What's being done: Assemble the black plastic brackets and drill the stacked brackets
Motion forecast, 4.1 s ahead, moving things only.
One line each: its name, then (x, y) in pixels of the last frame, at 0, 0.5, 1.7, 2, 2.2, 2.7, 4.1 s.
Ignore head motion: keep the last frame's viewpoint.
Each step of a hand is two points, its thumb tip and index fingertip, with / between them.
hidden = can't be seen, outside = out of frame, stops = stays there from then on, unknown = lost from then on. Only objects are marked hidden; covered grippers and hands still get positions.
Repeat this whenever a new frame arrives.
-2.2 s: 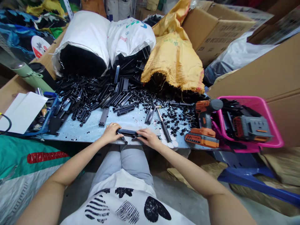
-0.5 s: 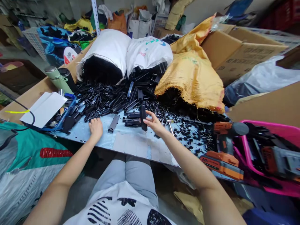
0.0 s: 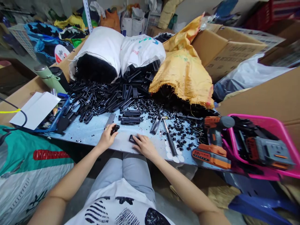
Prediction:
black plastic bracket: (135, 140) (139, 135) (132, 140) (129, 137) (129, 139) (127, 137) (135, 143)
black plastic bracket arm: hidden hidden hidden (151, 94) (154, 112) (144, 150) (146, 151)
left hand: (116, 130)/(116, 124) (132, 137)/(134, 129) (130, 140)/(133, 135) (130, 140)/(133, 136) (132, 141)/(134, 136) (133, 140)/(134, 136) (151, 116)/(152, 118)
right hand: (134, 143)/(133, 135) (137, 137)/(133, 127) (148, 100)/(153, 96) (147, 97)/(150, 95) (151, 113)/(152, 114) (148, 156)/(146, 147) (156, 148)/(156, 145)

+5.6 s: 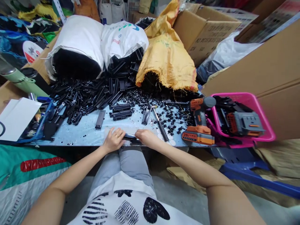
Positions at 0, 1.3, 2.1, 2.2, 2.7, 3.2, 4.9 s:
black plastic bracket: (128, 136) (136, 157) (121, 119) stops
black plastic bracket: (146, 116) (146, 116) (145, 115) (146, 113) (125, 131) (125, 132) (129, 132)
black plastic bracket arm: (133, 142) (143, 159) hidden hidden hidden hidden hidden
left hand: (125, 140)/(126, 133) (131, 149)/(126, 149) (127, 125)/(128, 119) (122, 120)/(121, 113) (79, 121)/(75, 120) (84, 124)/(86, 120) (121, 129)/(120, 122)
right hand: (138, 137)/(136, 139) (147, 160)/(149, 154) (144, 113)/(152, 108) (143, 113)/(150, 107) (129, 132)/(130, 126) (123, 136)/(123, 129) (128, 125)/(123, 119)

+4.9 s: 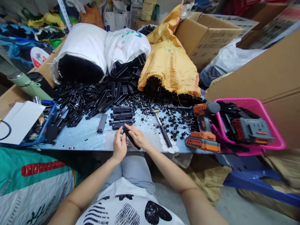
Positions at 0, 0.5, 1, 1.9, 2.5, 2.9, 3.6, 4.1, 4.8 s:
black plastic bracket: (131, 137) (131, 142) (124, 139) (123, 141) (127, 140) (129, 139) (127, 139) (132, 139) (149, 192)
black plastic bracket arm: hidden hidden (164, 121) (139, 146) (145, 142) (145, 142) (145, 142) (137, 143) hidden
left hand: (123, 134)/(122, 127) (126, 142)/(135, 140) (123, 141)/(129, 136) (136, 152)/(134, 139) (143, 129)/(146, 124) (135, 123)/(136, 123) (118, 136)/(117, 138) (129, 144)/(131, 138) (134, 176)/(137, 177)

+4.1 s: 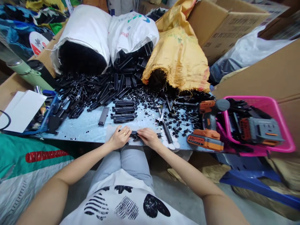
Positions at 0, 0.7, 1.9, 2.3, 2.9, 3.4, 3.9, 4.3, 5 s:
black plastic bracket: (133, 134) (147, 187) (124, 125) stops
black plastic bracket: hidden hidden (124, 100) (136, 138) (134, 134) (134, 133) (129, 130) (128, 136) (122, 137)
black plastic bracket arm: hidden hidden hidden hidden (161, 114) (161, 114) (161, 114) (162, 114) (138, 143)
left hand: (130, 139)/(132, 132) (133, 171)/(136, 172) (79, 117)/(76, 116) (100, 132)/(105, 129) (125, 134)/(127, 128) (128, 136)/(131, 129) (123, 131)/(124, 123) (126, 139)/(135, 137) (135, 147)/(132, 133)
right hand: (139, 136)/(136, 134) (159, 174)/(150, 174) (123, 100)/(123, 94) (135, 140)/(132, 133) (133, 134)/(129, 124) (134, 138)/(130, 126) (129, 132)/(127, 122) (166, 112)/(162, 111) (141, 144)/(144, 141)

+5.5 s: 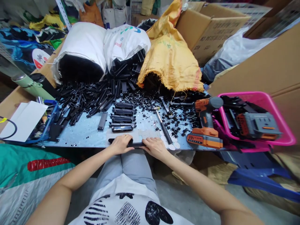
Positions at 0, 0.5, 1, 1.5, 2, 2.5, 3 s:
left hand: (135, 149)/(133, 139) (131, 99)/(133, 99) (132, 100)/(132, 97) (133, 98)/(134, 99) (112, 128)/(116, 124) (112, 137)/(115, 132) (113, 139)/(118, 134)
right hand: (141, 146)/(144, 143) (147, 130)/(145, 127) (139, 130)/(139, 128) (140, 135)/(140, 134) (139, 139)/(136, 138) (139, 139)/(137, 139) (136, 140)/(134, 140)

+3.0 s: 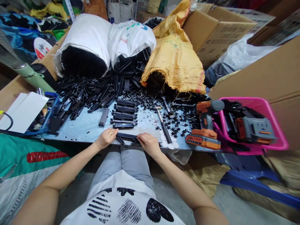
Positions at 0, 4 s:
orange and gray cordless drill: (206, 124) (131, 97)
left hand: (115, 135)/(120, 130) (139, 130)/(129, 117)
right hand: (138, 137)/(136, 137) (120, 108)/(122, 105)

